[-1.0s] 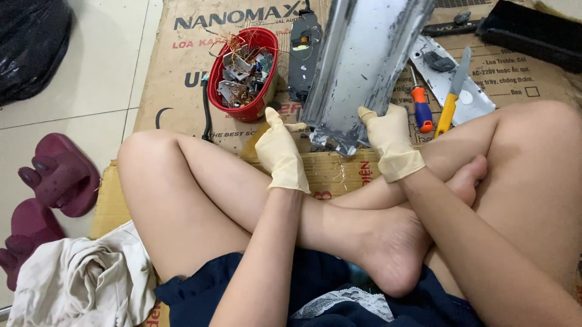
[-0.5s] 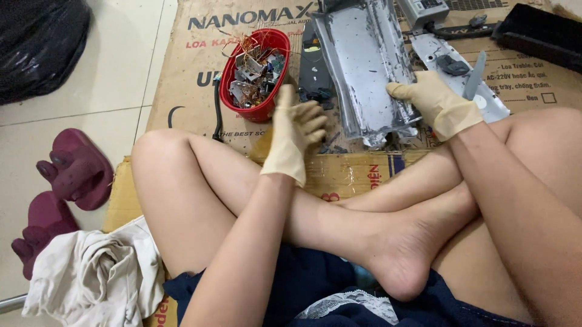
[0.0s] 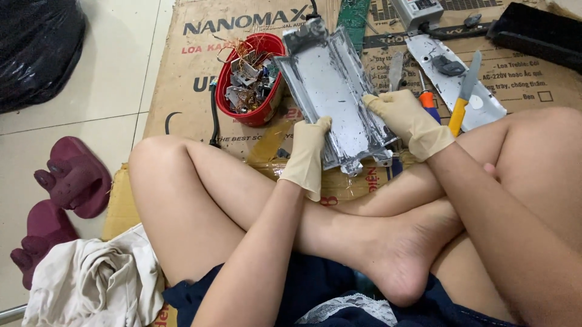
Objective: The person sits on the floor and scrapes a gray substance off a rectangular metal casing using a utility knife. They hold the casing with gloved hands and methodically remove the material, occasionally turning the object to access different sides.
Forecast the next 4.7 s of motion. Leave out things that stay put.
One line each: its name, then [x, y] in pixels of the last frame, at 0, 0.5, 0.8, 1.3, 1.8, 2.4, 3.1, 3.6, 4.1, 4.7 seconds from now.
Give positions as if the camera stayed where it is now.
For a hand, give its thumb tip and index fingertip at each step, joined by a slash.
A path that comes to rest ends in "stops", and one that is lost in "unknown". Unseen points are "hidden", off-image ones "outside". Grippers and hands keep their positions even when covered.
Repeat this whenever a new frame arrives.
gray rectangular metal casing: [335, 98] [322, 90] [332, 89] [331, 88] [333, 90] [336, 96] [329, 101] [331, 117] [324, 117] [331, 113]
orange and blue screwdriver: [427, 100] [427, 100] [427, 100] [427, 100] [427, 100] [418, 98] [424, 80] [359, 111] [344, 118] [421, 95]
left hand: [334, 118]/[322, 124] [319, 110]/[312, 114] [329, 107]/[324, 112] [329, 108]/[322, 115] [331, 107]/[323, 115] [336, 111]/[325, 119] [328, 123]/[315, 129] [319, 132]/[310, 135] [319, 132]/[310, 133] [337, 130]/[314, 133]
right hand: [360, 104]/[370, 107] [410, 104]/[406, 108] [417, 97]/[425, 103] [393, 120]/[394, 124] [388, 111]/[391, 115] [413, 117]/[423, 111] [416, 82]/[420, 95] [363, 119]/[357, 103] [350, 124]/[354, 121] [422, 97]/[422, 97]

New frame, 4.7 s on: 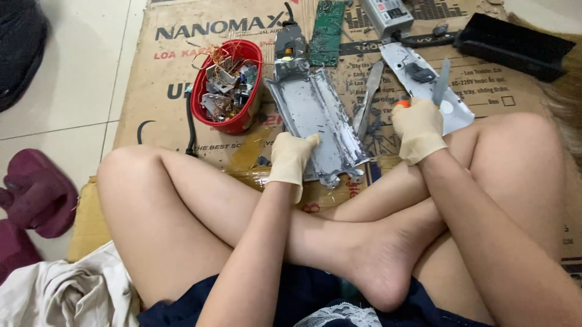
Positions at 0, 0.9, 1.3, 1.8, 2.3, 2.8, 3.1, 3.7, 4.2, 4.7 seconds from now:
gray rectangular metal casing: [316, 123] [316, 126] [311, 126] [313, 125] [321, 132] [320, 130] [323, 130] [328, 127] [322, 125] [322, 126]
orange and blue screwdriver: [403, 105] [388, 105] stops
yellow-handled utility knife: [439, 93] [432, 102] [358, 128] [316, 142] [309, 133] [316, 137] [321, 135] [323, 113] [333, 121] [331, 117]
left hand: [321, 140]/[299, 143] [303, 133]/[292, 139] [293, 132]/[283, 133] [310, 142]/[296, 141] [317, 147]/[302, 146] [318, 144]/[301, 144] [321, 144]/[304, 144] [325, 133]/[309, 144] [323, 134]/[311, 141] [316, 135]/[313, 144]
right hand: [402, 106]/[403, 106] [394, 92]/[395, 82] [363, 120]/[361, 108] [329, 151]/[321, 133] [325, 145]/[312, 132] [334, 150]/[327, 140] [335, 148]/[331, 139] [319, 127]/[327, 128] [329, 135]/[332, 139] [330, 134]/[328, 135]

